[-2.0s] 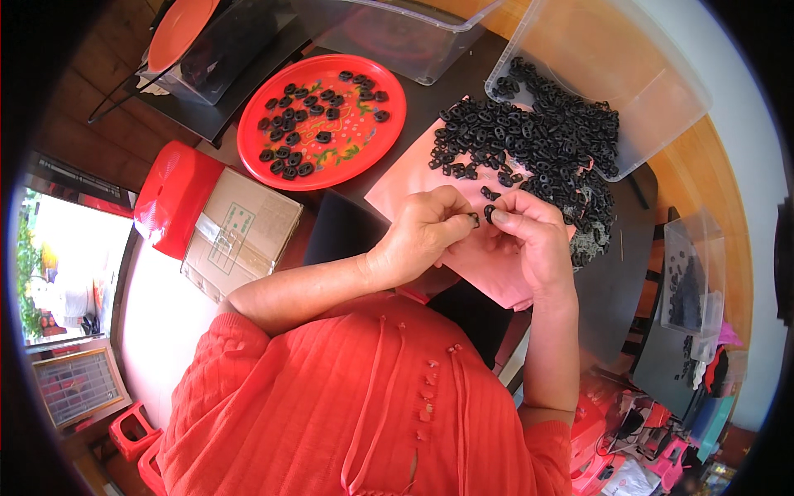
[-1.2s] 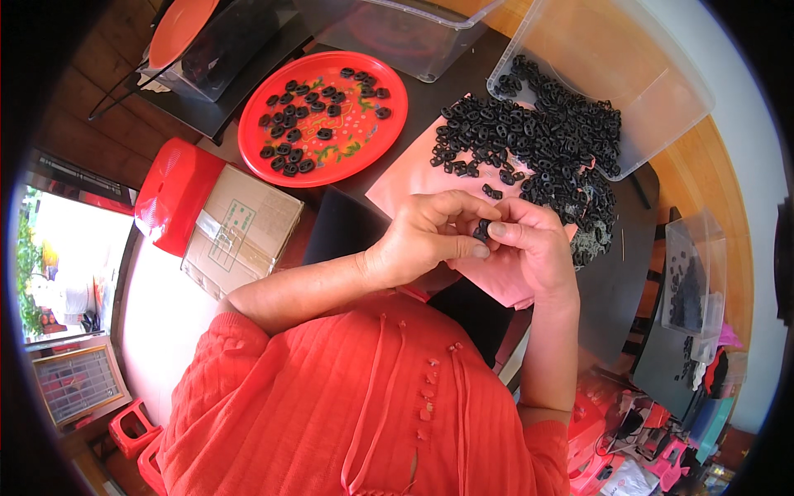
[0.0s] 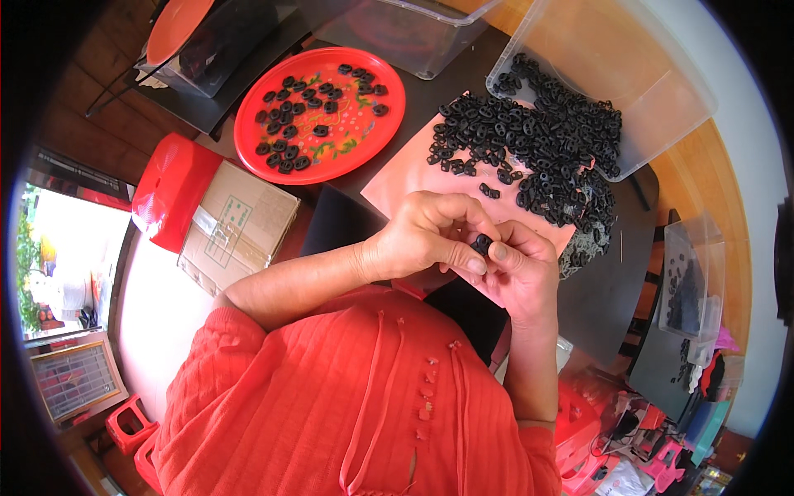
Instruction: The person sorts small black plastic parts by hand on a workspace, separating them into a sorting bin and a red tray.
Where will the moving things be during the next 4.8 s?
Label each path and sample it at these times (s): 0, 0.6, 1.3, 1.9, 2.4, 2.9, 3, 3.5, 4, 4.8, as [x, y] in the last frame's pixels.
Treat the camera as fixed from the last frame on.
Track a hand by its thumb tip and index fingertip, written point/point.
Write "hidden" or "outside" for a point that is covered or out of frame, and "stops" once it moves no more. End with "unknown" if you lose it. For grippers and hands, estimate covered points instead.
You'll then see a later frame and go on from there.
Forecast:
black oval plastic ring: [481, 244] [484, 260] [480, 264] [434, 198] hidden hidden hidden hidden hidden hidden
small black plastic insert: [495, 193] [495, 193] [495, 193] [495, 193] [494, 200] [496, 225] [495, 229] [491, 234] [488, 242] [479, 227]
left hand: [479, 268]/[488, 244] [488, 286]/[491, 257] [485, 290]/[483, 259] [435, 212]/[428, 186] [450, 214]/[451, 205] [489, 220]/[486, 223] [486, 220]/[482, 227] [481, 227]/[486, 232] [482, 234]/[485, 244] [475, 222]/[474, 233]
right hand: [498, 243]/[488, 243] [502, 256]/[491, 252] [497, 255]/[484, 257] [511, 226]/[511, 230] [501, 204]/[506, 199] [495, 233]/[503, 218] [495, 235]/[503, 218] [496, 235]/[498, 225] [492, 244]/[501, 239] [495, 223]/[503, 216]

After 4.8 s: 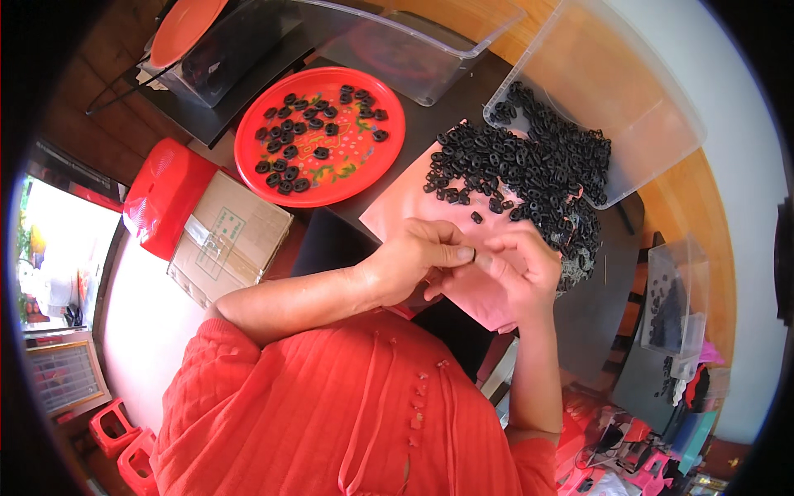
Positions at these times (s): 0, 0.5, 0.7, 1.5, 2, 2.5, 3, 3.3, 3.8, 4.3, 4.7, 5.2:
small black plastic insert: [473, 255] [436, 250] [435, 249] [434, 233] [444, 223] [466, 230] [474, 226] [478, 221] [481, 228] [476, 226] stops
left hand: [469, 250]/[467, 260] [431, 245]/[433, 253] [430, 243]/[431, 251] [428, 226]/[429, 235] [436, 217]/[437, 226] [460, 228]/[461, 233] [462, 221]/[462, 229] [468, 216]/[469, 225] [476, 227]/[474, 232] [469, 224]/[470, 230] stops
right hand: [487, 251]/[495, 245] [468, 208]/[467, 206] [468, 209]/[468, 202] [470, 206]/[467, 197] [473, 226]/[479, 220] [471, 231]/[475, 226] [480, 227]/[485, 221] [489, 224]/[494, 215] [490, 229]/[498, 220] [486, 228]/[490, 221] stops

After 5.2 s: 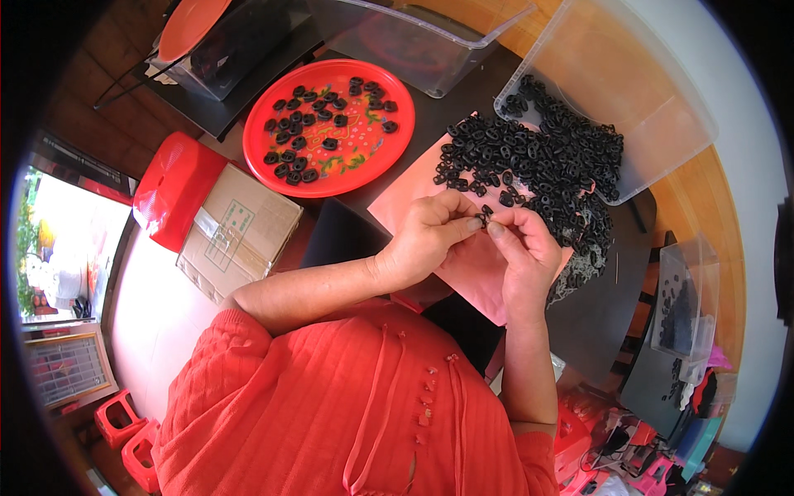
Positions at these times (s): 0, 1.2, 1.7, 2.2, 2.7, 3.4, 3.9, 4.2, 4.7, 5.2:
small black plastic insert: [484, 219] [481, 227] [481, 233] [451, 214] [449, 211] [451, 216] [450, 218] [449, 218] [485, 229] [482, 227]
black oval plastic ring: hidden hidden hidden [520, 222] [493, 251] [509, 257] [526, 270] [523, 271] [512, 231] [497, 225]
left hand: [476, 222]/[474, 226] [479, 230]/[477, 229] [475, 233]/[474, 233] [445, 215]/[447, 218] [442, 211]/[444, 217] [444, 217]/[446, 219] [443, 218]/[445, 221] [442, 218]/[444, 222] [481, 229]/[479, 235] [478, 228]/[476, 232]
right hand: [493, 224]/[496, 219] [493, 231]/[498, 227] [497, 236]/[502, 236] [524, 203]/[523, 198] [527, 238]/[520, 232] [510, 259]/[513, 252] [547, 265]/[552, 260] [523, 278]/[530, 270] [512, 232]/[517, 227] [502, 226]/[503, 218]

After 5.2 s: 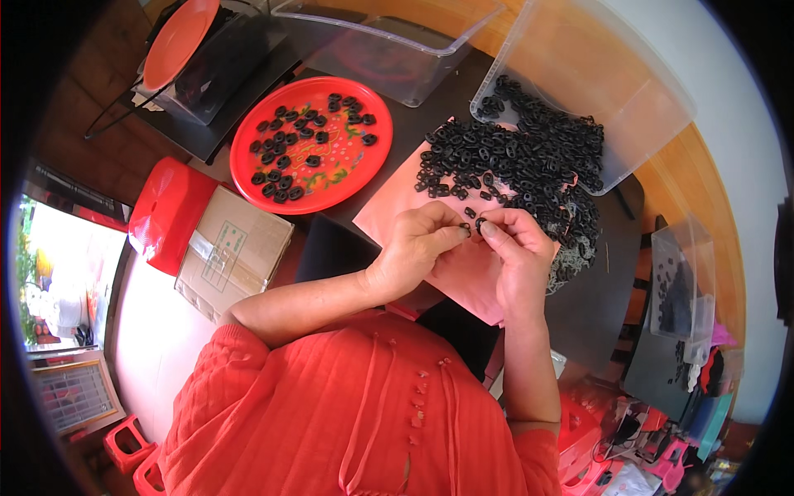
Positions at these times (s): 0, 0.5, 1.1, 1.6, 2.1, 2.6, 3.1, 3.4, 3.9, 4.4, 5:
black oval plastic ring: [480, 226] [478, 226] [474, 230] [468, 246] [468, 252] [470, 260] [465, 266] [466, 271] hidden hidden hidden
left hand: [462, 230]/[460, 234] [462, 230]/[460, 234] [465, 242]/[467, 217] [467, 268]/[481, 237] [470, 274]/[481, 247] [467, 284]/[476, 255] [470, 286]/[473, 269] [470, 288]/[466, 272] [333, 146]/[345, 118] [487, 256]/[488, 248] [504, 270]/[505, 274]
right hand: [485, 226]/[486, 219] [483, 227]/[485, 217] [482, 231]/[483, 219] [479, 245]/[479, 235] [477, 248]/[474, 244] [483, 255]/[476, 254] [482, 261]/[471, 265] [485, 265]/[470, 270] [551, 240]/[557, 235] [536, 260]/[543, 258] [514, 281]/[518, 275]

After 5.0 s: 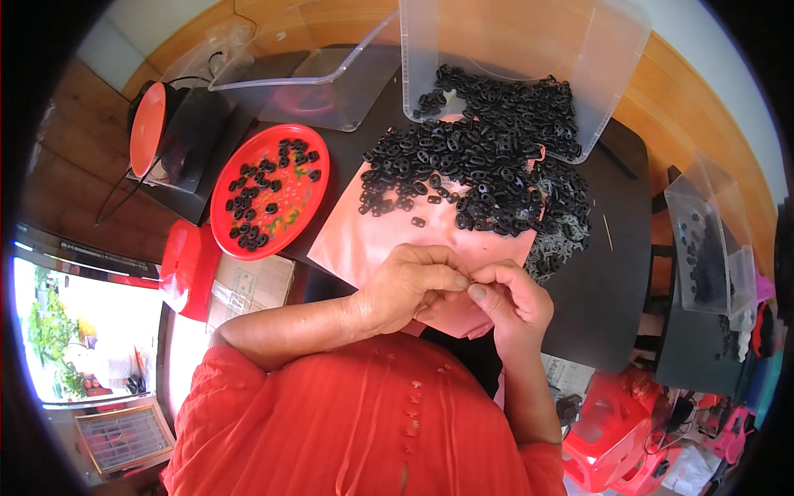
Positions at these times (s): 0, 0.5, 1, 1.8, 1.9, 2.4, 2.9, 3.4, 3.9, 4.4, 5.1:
small black plastic insert: [418, 222] [418, 222] [434, 223] [427, 248] [420, 254] [419, 248] [416, 253] [406, 257] [402, 245] [402, 244] [390, 256]
left hand: [460, 277]/[464, 281] [414, 214]/[414, 209] [427, 225]/[422, 221] [419, 242]/[428, 250] [411, 244]/[420, 254] [412, 242]/[420, 249] [411, 252]/[418, 253] [404, 262]/[408, 259] [400, 249]/[401, 247] [402, 242]/[406, 246] [389, 257]/[394, 259]
right hand: [475, 286]/[479, 280] [480, 282]/[486, 275] [479, 271]/[484, 266] [438, 247]/[443, 245] [431, 249]/[437, 250] [427, 252]/[433, 247] [430, 252]/[432, 248] [426, 261]/[422, 256] [415, 250]/[421, 248] [416, 246]/[420, 243] [399, 190]/[396, 185]

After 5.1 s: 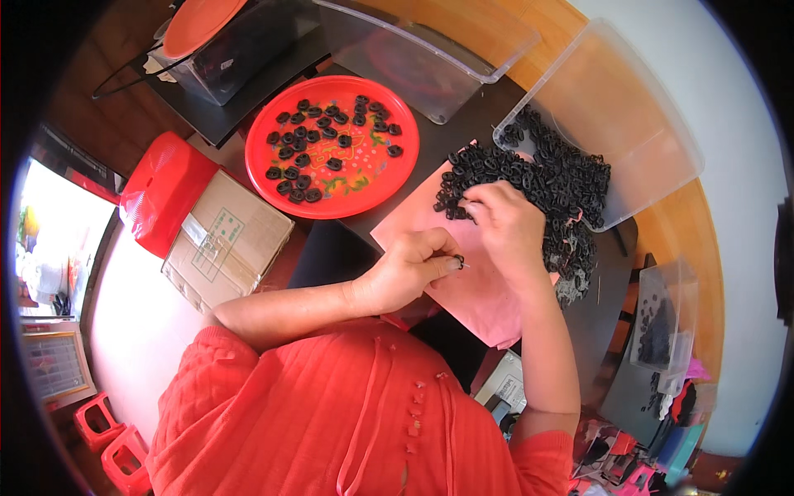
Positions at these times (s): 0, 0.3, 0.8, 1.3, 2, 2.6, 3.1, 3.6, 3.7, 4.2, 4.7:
small black plastic insert: [459, 262] [460, 255] [475, 240] [483, 239] [486, 251] hidden hidden hidden hidden hidden hidden
black oval plastic ring: hidden [463, 199] [507, 227] [499, 236] [492, 247] [497, 272] [492, 276] [490, 282] [488, 281] [479, 280] [481, 273]
left hand: [456, 262]/[457, 264] [455, 254]/[455, 259] [471, 240]/[469, 246] [481, 241]/[479, 246] [484, 262]/[494, 232] [494, 296]/[502, 266] [494, 306]/[495, 271] [496, 311]/[497, 273] [492, 311]/[494, 273] [485, 311]/[486, 270] [486, 296]/[490, 261]
right hand: [476, 203]/[476, 197] [471, 206]/[469, 199] [508, 232]/[508, 224] [505, 240]/[504, 235] [501, 246]/[504, 238] [507, 269]/[520, 245] [504, 275]/[523, 253] [502, 279]/[526, 262] [500, 280]/[524, 263] [492, 280]/[515, 264] [497, 270]/[519, 257]

